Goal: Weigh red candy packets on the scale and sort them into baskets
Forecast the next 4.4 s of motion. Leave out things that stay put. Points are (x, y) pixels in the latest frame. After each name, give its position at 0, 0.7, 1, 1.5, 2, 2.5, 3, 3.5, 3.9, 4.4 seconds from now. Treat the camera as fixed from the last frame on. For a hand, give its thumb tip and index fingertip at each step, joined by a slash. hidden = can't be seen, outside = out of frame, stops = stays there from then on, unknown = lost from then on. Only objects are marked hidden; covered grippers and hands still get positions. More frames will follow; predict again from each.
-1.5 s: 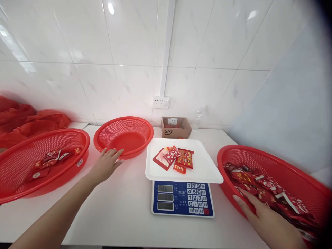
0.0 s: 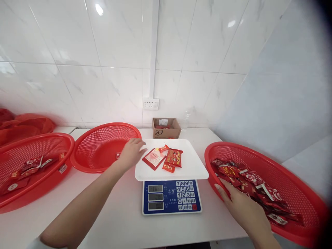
flat red and cream packet: (154, 158) (154, 158) (154, 158) (157, 159) (150, 150) (144, 151) (115, 142) (112, 158) stops
large red and gold candy packet: (174, 158) (174, 158) (174, 158) (174, 158) (174, 158) (174, 158) (174, 158) (176, 158) (174, 157) (160, 145)
small red and pink candy packet: (164, 149) (142, 140) hidden hidden hidden hidden hidden hidden hidden hidden
left hand: (145, 148)/(146, 145) (143, 140)/(145, 140) (151, 152)/(150, 149) (159, 162)/(158, 149) (152, 149)/(146, 137) (144, 147)/(143, 145) (114, 140)/(111, 136) (174, 170)/(178, 156) (167, 164)/(176, 160) (151, 146)/(156, 150)

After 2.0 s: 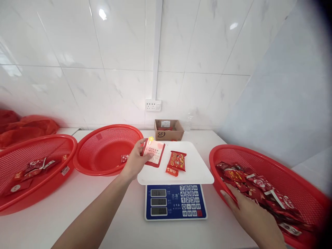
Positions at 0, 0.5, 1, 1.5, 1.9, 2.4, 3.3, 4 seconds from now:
flat red and cream packet: (154, 153) (147, 154) (117, 144) (114, 160) stops
large red and gold candy packet: (177, 160) (177, 160) (177, 160) (180, 161) (177, 160) (163, 147) hidden (126, 141)
small orange-red candy packet: (172, 171) (172, 171) (172, 171) (172, 171) (172, 171) (172, 171) (139, 152) hidden
left hand: (155, 152)/(149, 140) (147, 150)/(146, 147) (116, 142)/(114, 138) (178, 174)/(181, 159) (170, 167)/(179, 163) (154, 149)/(159, 153) (143, 157)/(144, 152) (126, 152)/(126, 148)

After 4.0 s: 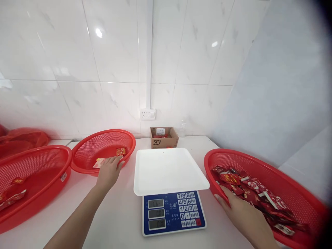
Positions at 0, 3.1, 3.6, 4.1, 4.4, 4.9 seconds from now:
red candy packet with white label: hidden hidden (209, 145) (153, 170) stops
red candy packet with white label: hidden hidden (213, 156) (169, 164) (165, 171) (164, 172)
left hand: (121, 162)/(122, 158) (116, 189)/(116, 189) stops

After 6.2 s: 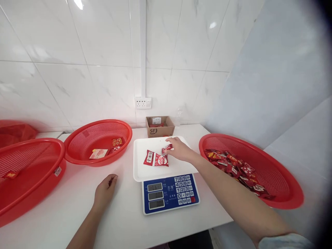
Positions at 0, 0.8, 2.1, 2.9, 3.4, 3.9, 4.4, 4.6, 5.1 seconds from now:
dark red and gold candy packet: hidden hidden (223, 155) (176, 153) stops
red candy packet with yellow emblem: hidden hidden hidden hidden hidden hidden (217, 153) (210, 139) (173, 154)
right hand: (165, 151)/(165, 142) (177, 160)/(172, 147) (226, 160)/(221, 159) (194, 142)/(190, 143) (215, 169)/(207, 162) (207, 160)/(209, 157) (217, 154)/(218, 154) (212, 142)/(209, 139) (178, 157)/(173, 156)

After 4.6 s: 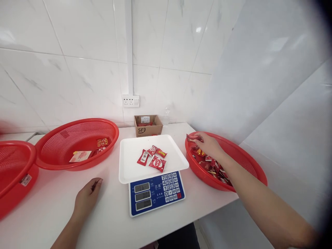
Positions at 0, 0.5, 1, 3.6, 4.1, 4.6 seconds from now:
red packet with large white emblem: (158, 163) (158, 163) (155, 165) (150, 170) stops
red candy packet with yellow emblem: (194, 137) (160, 153) (159, 158) stops
right hand: (196, 140)/(193, 137) (165, 156)/(160, 155) (162, 169)/(156, 164) unknown

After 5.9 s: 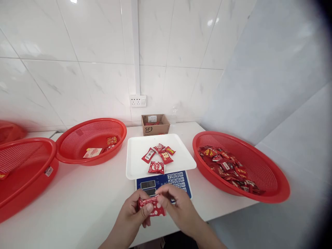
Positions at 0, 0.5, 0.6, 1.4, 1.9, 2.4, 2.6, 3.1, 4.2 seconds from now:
red candy packet with white label: (149, 155) (149, 155) (149, 155) (149, 155) (149, 155) (149, 155) (149, 155) (149, 155) (140, 154)
red candy packet with white dots: (152, 205) (153, 155) (156, 154) (160, 147) (157, 149) (155, 153) (153, 157) stops
left hand: (152, 202)/(148, 208) (152, 155)/(151, 158) (153, 154)/(155, 154) (157, 145)/(155, 141) (154, 145)/(153, 141) (154, 151)/(153, 149) (151, 150)/(151, 152) (150, 153)/(151, 150) (138, 155)/(138, 147)
right hand: (160, 193)/(158, 195) (164, 159)/(163, 156) (163, 159)/(164, 156) (169, 156)/(166, 148) (171, 153)/(169, 149) (175, 151)/(171, 144) (175, 151)/(170, 145) (168, 156)/(161, 151) (171, 152)/(167, 148)

